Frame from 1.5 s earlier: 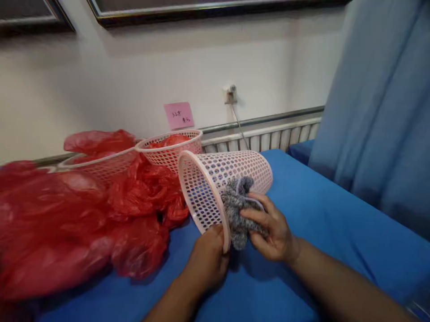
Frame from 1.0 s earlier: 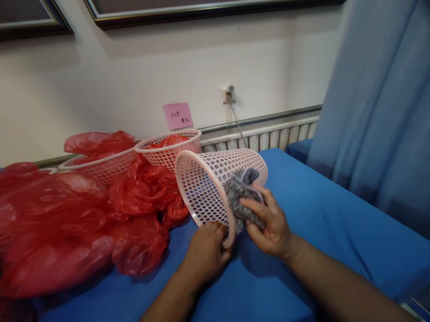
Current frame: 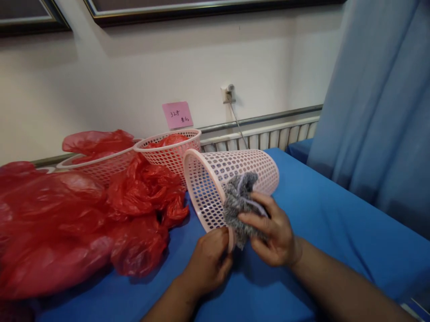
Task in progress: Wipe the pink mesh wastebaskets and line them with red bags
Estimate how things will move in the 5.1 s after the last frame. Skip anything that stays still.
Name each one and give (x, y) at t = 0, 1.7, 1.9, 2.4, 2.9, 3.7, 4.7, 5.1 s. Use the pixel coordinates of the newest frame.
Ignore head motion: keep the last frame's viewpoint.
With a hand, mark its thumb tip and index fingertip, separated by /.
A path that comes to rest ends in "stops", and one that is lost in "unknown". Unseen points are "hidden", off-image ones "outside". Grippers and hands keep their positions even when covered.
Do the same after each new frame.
grey cleaning cloth: (242, 207) (231, 211) (247, 191) (246, 196) (226, 220) (237, 200) (274, 174) (239, 204)
left hand: (230, 252)/(235, 255) (231, 237)/(233, 227) (228, 236)/(233, 224) (227, 246)/(240, 235) (230, 238)/(235, 235) (230, 236)/(241, 231) (236, 241)/(245, 226) unknown
right hand: (256, 230)/(241, 213) (250, 235)/(232, 223) (261, 206)/(250, 191) (258, 215)/(247, 198) (248, 241)/(227, 232) (255, 217)/(242, 200) (275, 183)/(271, 167) (256, 224)/(241, 209)

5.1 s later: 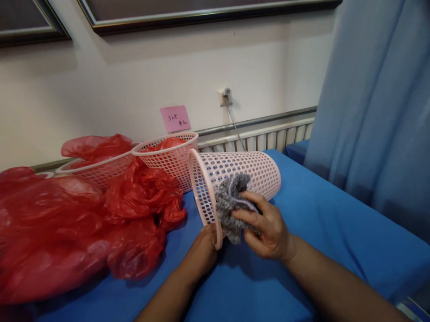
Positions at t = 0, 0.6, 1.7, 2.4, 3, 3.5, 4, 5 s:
pink mesh wastebasket: (226, 187) (226, 184) (239, 177) (225, 186) (226, 173) (229, 167) stops
grey cleaning cloth: (233, 206) (233, 200) (219, 216) (282, 182) (276, 187) (286, 176) (279, 181) (267, 191)
right hand: (250, 226)/(234, 211) (245, 223)/(230, 208) (237, 233)/(219, 231) (282, 177)/(279, 167) (278, 180)/(275, 173) (285, 175)/(284, 165) unknown

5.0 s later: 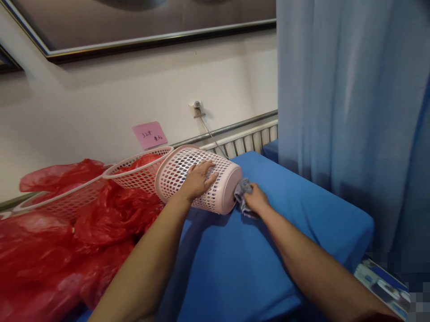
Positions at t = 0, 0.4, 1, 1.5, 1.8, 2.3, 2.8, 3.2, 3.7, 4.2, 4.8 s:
grey cleaning cloth: (244, 195) (241, 203) (248, 187) (238, 211) (244, 197) (243, 197) (242, 191) (242, 192) (238, 180) (236, 178) (231, 208)
right hand: (245, 195)/(247, 186) (243, 198)/(243, 191) (246, 187)/(249, 178) (240, 211)/(237, 206) (245, 192)/(244, 187) (244, 191)/(243, 187) (240, 189)/(240, 182) (240, 188)/(239, 182) (238, 189)/(235, 175) (238, 191)/(231, 177) (233, 210)/(229, 201)

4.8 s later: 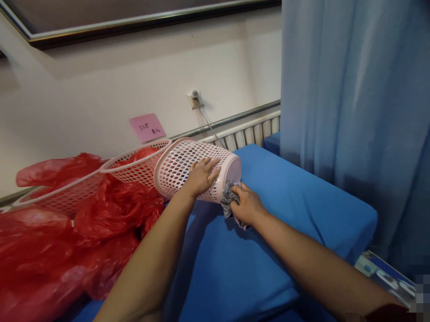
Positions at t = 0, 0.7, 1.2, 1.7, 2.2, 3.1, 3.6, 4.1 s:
grey cleaning cloth: (230, 201) (241, 178) (241, 179) (237, 170) (231, 183) (237, 173) (246, 184) (238, 190)
right hand: (233, 204)/(229, 195) (242, 174)/(242, 169) (239, 177)/(238, 169) (238, 181)/(234, 168) (239, 194)/(227, 188) (238, 181)/(237, 168) (246, 182)/(245, 175) (239, 189)/(235, 180)

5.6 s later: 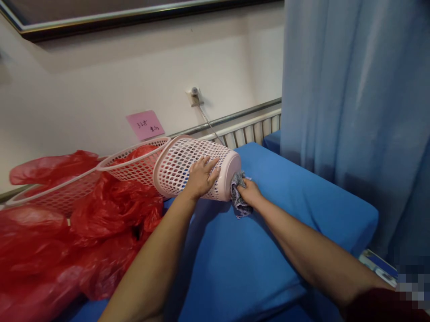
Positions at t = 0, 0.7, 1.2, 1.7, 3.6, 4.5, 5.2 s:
pink mesh wastebasket: (197, 168) (196, 169) (197, 169) (197, 170) hidden (217, 178) (215, 172)
grey cleaning cloth: (239, 194) (240, 176) (228, 168) (244, 183) (260, 169) (260, 170) (236, 184)
right hand: (237, 187)/(234, 183) (240, 179)/(237, 164) (237, 180)/(225, 168) (241, 177)/(238, 171) (260, 174)/(255, 163) (262, 172)/(259, 163) (240, 198)/(234, 183)

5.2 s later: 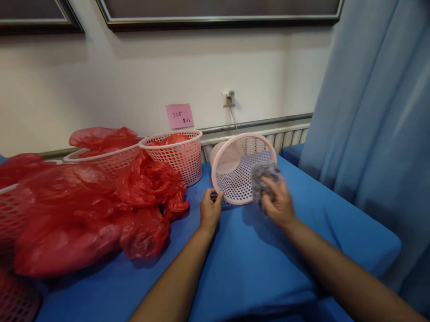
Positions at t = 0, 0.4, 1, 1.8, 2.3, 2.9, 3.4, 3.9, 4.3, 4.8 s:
grey cleaning cloth: (264, 181) (243, 194) (252, 188) (242, 200) (243, 198) (241, 202) (243, 201) (243, 202) (244, 196) (245, 195)
left hand: (223, 193)/(220, 194) (218, 189)/(217, 192) (225, 191)/(224, 197) (234, 197)/(231, 196) (235, 198)/(233, 197) (238, 202)/(236, 199) (236, 198)/(234, 197) stops
right hand: (265, 194)/(262, 180) (249, 199)/(240, 194) (256, 197)/(246, 192) (246, 206)/(237, 197) (250, 204)/(241, 195) (248, 206)/(237, 195) (249, 205)/(238, 195) (249, 206)/(238, 198) (253, 202)/(243, 195) (253, 200)/(244, 194)

